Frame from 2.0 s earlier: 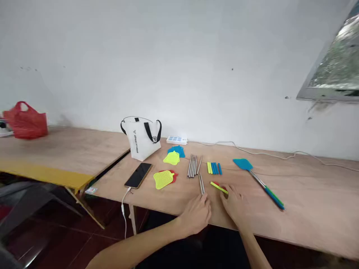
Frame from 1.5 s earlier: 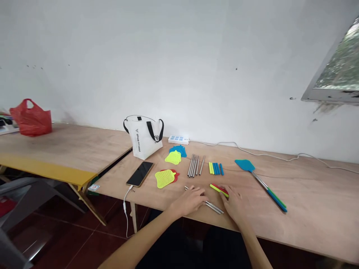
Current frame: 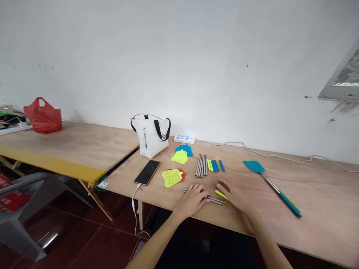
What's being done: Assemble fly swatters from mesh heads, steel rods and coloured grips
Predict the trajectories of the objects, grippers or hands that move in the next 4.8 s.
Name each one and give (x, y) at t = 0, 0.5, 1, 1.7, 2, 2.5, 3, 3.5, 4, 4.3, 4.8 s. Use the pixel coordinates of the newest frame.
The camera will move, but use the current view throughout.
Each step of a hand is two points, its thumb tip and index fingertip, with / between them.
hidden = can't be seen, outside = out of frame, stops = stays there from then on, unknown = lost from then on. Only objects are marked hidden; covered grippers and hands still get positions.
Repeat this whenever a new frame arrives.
yellow grip: (223, 195) (227, 195) (227, 196) (214, 199) (214, 199) (213, 198) stops
red grip: (223, 187) (226, 190) (233, 192) (233, 192) (233, 192) (230, 190) (226, 194) (226, 193) (212, 194) (213, 193) (217, 191)
steel rod: (205, 198) (197, 190) (197, 191) (193, 193) (195, 193) (194, 194) (193, 193) (193, 193) (194, 193) stops
steel rod: (207, 197) (201, 189) (202, 188) (200, 191) (200, 191) (205, 194) (201, 190) (201, 190) (192, 190) (192, 191) (199, 189)
left hand: (210, 202)/(211, 199) (200, 192)/(200, 190) (202, 193)/(200, 193) (205, 198)/(204, 196) (206, 198)/(208, 194) (204, 195)/(201, 193) (203, 191)/(200, 193) (202, 191)/(200, 192) (204, 194)/(203, 194) (204, 193)/(204, 190) (207, 200)/(203, 195)
right hand: (218, 186)/(215, 180) (227, 195)/(223, 191) (225, 195)/(224, 195) (212, 199)/(210, 200) (212, 199)/(210, 200) (233, 193)/(232, 191) (228, 196)/(226, 194) (229, 195)/(226, 194) (217, 196)/(212, 194) stops

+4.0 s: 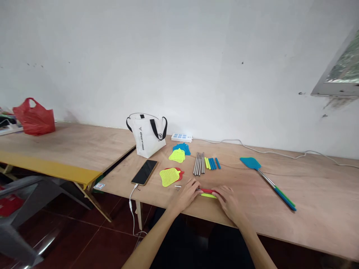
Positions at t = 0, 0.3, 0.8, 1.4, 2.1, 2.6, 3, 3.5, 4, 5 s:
yellow mesh swatter head: (169, 176) (169, 176) (169, 176) (169, 176) (170, 175) (172, 173) (183, 171) (186, 173) (187, 174) (194, 186)
yellow grip: (209, 196) (209, 196) (213, 194) (218, 193) (218, 196) hidden hidden hidden (237, 198) (246, 204)
red grip: (209, 191) (210, 191) (217, 189) stops
steel rod: (192, 191) (193, 191) (194, 191) (198, 189) (199, 192) (199, 191) (212, 180) (208, 183) (209, 184) (219, 195)
left hand: (202, 192)/(201, 192) (202, 191)/(202, 188) (205, 197)/(201, 192) (193, 191)/(201, 188) (170, 182)/(166, 170) (169, 176)/(166, 162) (178, 166)/(181, 164) (183, 168)/(185, 166) (185, 172)/(185, 165) (197, 180)/(195, 182)
right hand: (215, 193)/(210, 192) (215, 192)/(212, 191) (214, 194)/(211, 193) (218, 194)/(216, 192) (213, 196)/(211, 194) (210, 195)/(208, 196) (220, 189)/(215, 183) (217, 192)/(212, 186) (217, 192)/(211, 185) (213, 195)/(207, 193)

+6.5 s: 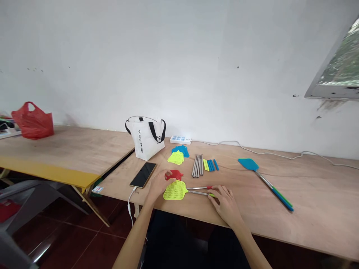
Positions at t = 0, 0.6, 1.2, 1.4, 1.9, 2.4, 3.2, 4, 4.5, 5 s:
red mesh swatter head: (173, 176) (170, 175) (166, 177) (165, 178) (163, 179) (160, 184) (157, 166) (174, 169) (179, 172) (189, 178)
red grip: (213, 188) (214, 190) (219, 189) (222, 187) (227, 185) (227, 188) (228, 186) (224, 189) (228, 187) (238, 193)
steel rod: (197, 188) (196, 184) (200, 183) (206, 180) (209, 173) (210, 178) (212, 174) (204, 179) (206, 180) (216, 186)
left hand: (174, 178)/(171, 176) (168, 175)/(161, 170) (165, 177)/(160, 170) (163, 178)/(159, 171) (164, 180)/(158, 173) (159, 187)/(154, 176) (157, 165)/(157, 164) (176, 168)/(175, 169) (181, 171)/(182, 172) (193, 183)/(191, 178)
right hand: (210, 195)/(207, 192) (216, 193)/(216, 190) (223, 192)/(216, 187) (227, 193)/(219, 184) (233, 189)/(225, 183) (227, 188)/(224, 187) (229, 186)/(225, 188) (224, 190)/(219, 188) (229, 189)/(223, 185) (232, 191)/(229, 191)

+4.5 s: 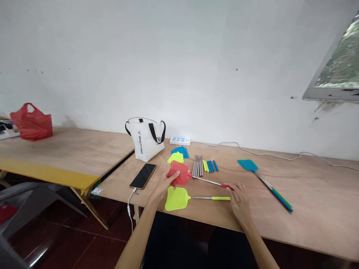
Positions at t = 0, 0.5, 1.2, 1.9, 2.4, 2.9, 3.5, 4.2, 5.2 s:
yellow mesh swatter head: (177, 198) (177, 198) (177, 198) (177, 198) (180, 194) (182, 186) (183, 187) (181, 189) (181, 191)
red mesh swatter head: (179, 173) (189, 179) (192, 182) (193, 182) (181, 180) stops
yellow grip: (221, 198) (221, 198) (221, 198) (221, 198) (219, 203) (220, 192) (222, 189) (221, 193) (223, 193)
red grip: (228, 188) (238, 193) (251, 205) (251, 207) (225, 200) (223, 189) (222, 187) (223, 187) (225, 187)
steel rod: (201, 197) (201, 197) (201, 197) (201, 197) (204, 198) (203, 188) (203, 187) (202, 190) (204, 190)
steel rod: (206, 181) (215, 187) (220, 194) (222, 195) (205, 191) (203, 184) stops
left hand: (181, 172)/(182, 173) (193, 184)/(191, 179) (195, 182)/(193, 183) (197, 184)/(195, 185) (184, 179)/(183, 182) (182, 178)/(176, 169) (179, 180)/(177, 172) (179, 179)/(179, 175) (171, 178)/(177, 174)
right hand: (228, 189)/(223, 185) (231, 192)/(229, 191) (217, 194)/(213, 191) (216, 194)/(210, 191) (220, 202)/(219, 200) (222, 193)/(218, 186) (226, 192)/(225, 186) (223, 193)/(220, 192) (234, 191)/(234, 190)

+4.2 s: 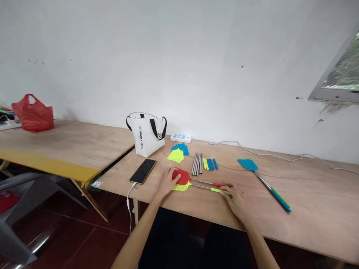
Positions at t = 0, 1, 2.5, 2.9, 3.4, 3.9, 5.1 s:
left hand: (179, 175)/(179, 172) (171, 174)/(176, 170) stops
right hand: (222, 191)/(219, 190) (233, 190)/(233, 189) (236, 190)/(233, 189) (236, 190)/(233, 189) (235, 189)/(234, 189) (236, 189)/(232, 189) (235, 191)/(230, 188)

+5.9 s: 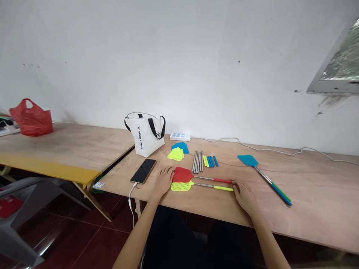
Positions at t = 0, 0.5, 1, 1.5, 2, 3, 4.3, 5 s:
red mesh swatter head: (182, 175) (182, 175) (182, 175) (182, 175) (181, 173) (174, 179) (176, 182) (178, 178)
red grip: (223, 181) (223, 181) (223, 181) (222, 180) (220, 181) hidden (242, 193) (243, 193)
steel rod: (204, 178) (204, 178) (204, 178) (203, 177) (203, 178) (206, 183) stops
left hand: (173, 173)/(176, 170) (173, 173)/(176, 170) (173, 173)/(176, 170) (170, 171)/(175, 167) (193, 184)/(193, 184) (200, 184)/(199, 185) (202, 186)/(203, 187) (200, 187)/(197, 186)
right hand: (235, 186)/(230, 184) (235, 186)/(231, 184) (235, 186)/(231, 184) (231, 186)/(228, 181) (220, 186)/(220, 178) (214, 188)/(211, 183) (218, 190)/(213, 190) (215, 189)/(213, 190)

